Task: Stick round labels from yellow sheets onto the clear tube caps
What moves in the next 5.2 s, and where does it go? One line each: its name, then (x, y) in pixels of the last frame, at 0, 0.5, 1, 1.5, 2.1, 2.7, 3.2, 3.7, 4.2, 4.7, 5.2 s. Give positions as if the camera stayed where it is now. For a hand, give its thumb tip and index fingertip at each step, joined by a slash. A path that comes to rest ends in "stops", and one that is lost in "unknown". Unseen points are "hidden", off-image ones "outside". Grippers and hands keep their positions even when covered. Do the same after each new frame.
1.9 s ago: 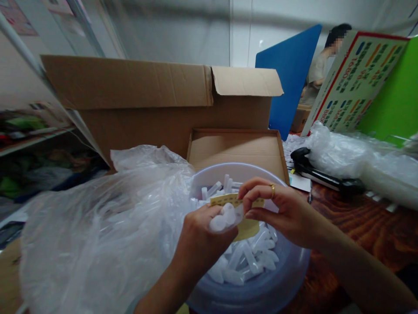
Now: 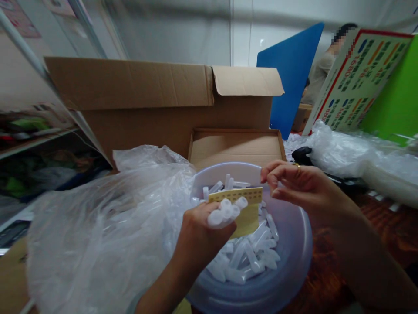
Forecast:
bunch of clear capped tubes: (227, 212) (229, 230) (230, 235) (210, 219) (208, 213) (211, 212) (119, 201) hidden hidden hidden hidden
yellow sheet of round labels: (242, 210) (242, 226) (237, 220) (237, 210) (234, 219) (235, 218) (265, 165) (246, 176) (192, 281) (147, 206) outside
large translucent plastic bag: (111, 232) (111, 232) (111, 232) (111, 232) (111, 232) (111, 232) (111, 232) (109, 247) (109, 249) outside outside
left hand: (225, 219)/(224, 224) (231, 227)/(238, 227) (235, 225)/(241, 218) (230, 218)/(229, 222) (216, 216)/(208, 229) (216, 224)/(208, 234) (140, 210)/(136, 208) (155, 190)/(155, 194) (115, 185)/(115, 164) (17, 181)/(57, 135) outside
right hand: (262, 195)/(268, 196) (232, 225)/(236, 228) (227, 236)/(233, 222) (230, 238)/(209, 212) (243, 226)/(226, 195) (247, 212)/(247, 181) (274, 169)/(275, 160) (262, 173)/(259, 169) (192, 235)/(201, 245) (138, 182)/(161, 188) outside

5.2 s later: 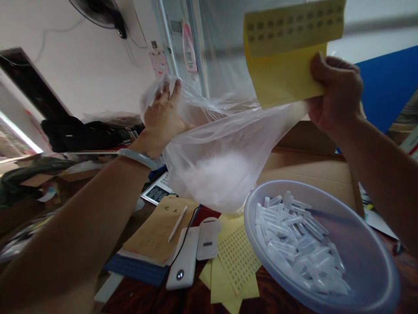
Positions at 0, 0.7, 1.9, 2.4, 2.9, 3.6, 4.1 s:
yellow sheet of round labels: (291, 52) (274, 181) (312, 216) (315, 218) (313, 215) (319, 226) (316, 227)
large translucent plastic bag: (216, 148) (223, 198) (251, 183) stops
left hand: (193, 120)/(175, 81) (206, 227)/(216, 176) (309, 194)/(296, 183) (304, 195)/(298, 199) (306, 203)/(298, 192) (308, 201)/(303, 200) (307, 201)/(305, 205)
right hand: (306, 60)/(296, 68) (284, 173)/(281, 179) (324, 196)/(319, 183) (321, 215)/(327, 185) (323, 204)/(324, 195) (330, 193)/(327, 213) (325, 199)/(322, 205)

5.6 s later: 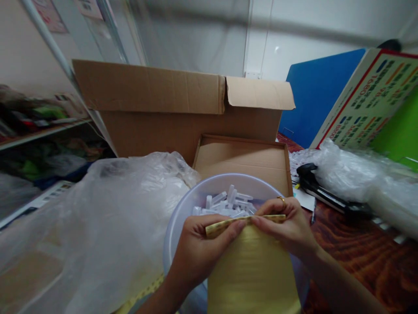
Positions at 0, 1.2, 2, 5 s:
yellow sheet of round labels: (251, 266) (253, 265) (250, 269) (180, 209)
left hand: (243, 226)/(243, 235) (232, 219)/(236, 219) (241, 228)/(246, 230) (147, 197)/(168, 195)
right hand: (250, 222)/(253, 227) (254, 215)/(260, 218) (247, 225)/(246, 229) unknown

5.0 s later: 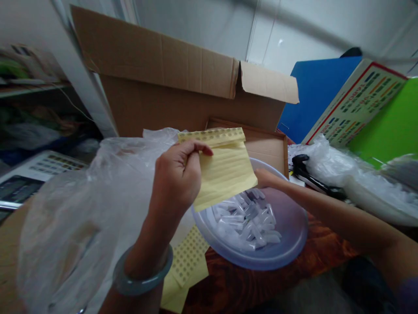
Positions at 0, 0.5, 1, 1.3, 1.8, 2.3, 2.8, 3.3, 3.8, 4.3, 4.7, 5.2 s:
yellow sheet of round labels: (221, 167) (212, 133) (256, 154) (259, 155) (264, 176) (270, 182) (274, 179) (271, 197) (272, 194) (269, 195) (270, 193) (268, 197)
bunch of clear capped tubes: hidden (255, 162) (236, 175) (228, 171) (243, 186) (251, 191) (239, 182) (238, 180) (248, 192) (242, 183) (247, 190) (244, 185)
left hand: (194, 154)/(211, 155) (251, 173)/(216, 141) (260, 172)/(250, 167) (252, 166)/(244, 165) (251, 184)/(248, 188) (257, 188)/(263, 188) (262, 183)/(260, 183) (259, 181)/(256, 182) (260, 183)/(260, 185) (257, 182)/(256, 184) stops

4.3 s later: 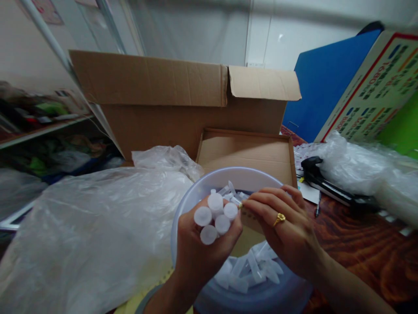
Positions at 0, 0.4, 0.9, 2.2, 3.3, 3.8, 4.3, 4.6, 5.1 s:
yellow sheet of round labels: (250, 233) (252, 230) (250, 236) (250, 254) (254, 261) (251, 261) (256, 248) (252, 228) (248, 225)
bunch of clear capped tubes: (216, 217) (223, 225) (220, 218) (227, 215) (235, 225) (238, 226) (223, 217) (208, 219) (212, 214)
left hand: (236, 213)/(234, 216) (238, 216)/(236, 220) (237, 215)/(233, 218) (243, 224)/(237, 229) (244, 234)/(240, 239) (244, 237)/(242, 239) (242, 218)/(238, 220) (234, 209)/(231, 212) (233, 207)/(230, 209)
right hand: (257, 210)/(244, 206) (257, 213)/(242, 209) (257, 210)/(244, 209) (266, 201)/(259, 200) (265, 223)/(247, 215) (263, 212)/(254, 212) (261, 209)/(258, 208) (253, 209)/(250, 209) (256, 212)/(255, 216)

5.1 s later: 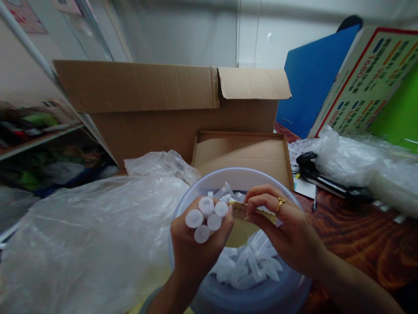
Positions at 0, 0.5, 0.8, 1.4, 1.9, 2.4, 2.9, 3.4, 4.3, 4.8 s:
yellow sheet of round labels: (243, 227) (247, 218) (247, 218) (245, 226) (246, 224) (254, 226) (255, 224) (248, 222) (251, 209) (254, 203)
bunch of clear capped tubes: (206, 218) (227, 231) (228, 230) (207, 224) (198, 223) (218, 218) (201, 212) (206, 223) (217, 219) (228, 224)
left hand: (228, 210)/(225, 212) (238, 221)/(237, 219) (238, 220)/(238, 219) (230, 211)/(227, 214) (225, 208)/(221, 212) (240, 219)/(237, 216) (232, 211)/(227, 209) (236, 216)/(235, 215) (240, 218)/(234, 221) (242, 226)/(235, 232)
right hand: (250, 213)/(249, 218) (245, 218)/(248, 219) (244, 217)/(246, 218) (248, 216)/(248, 191) (248, 207)/(247, 203) (255, 208)/(248, 215) (251, 210)/(242, 206) (250, 223)/(238, 212) (261, 213)/(250, 209) (254, 236)/(234, 233)

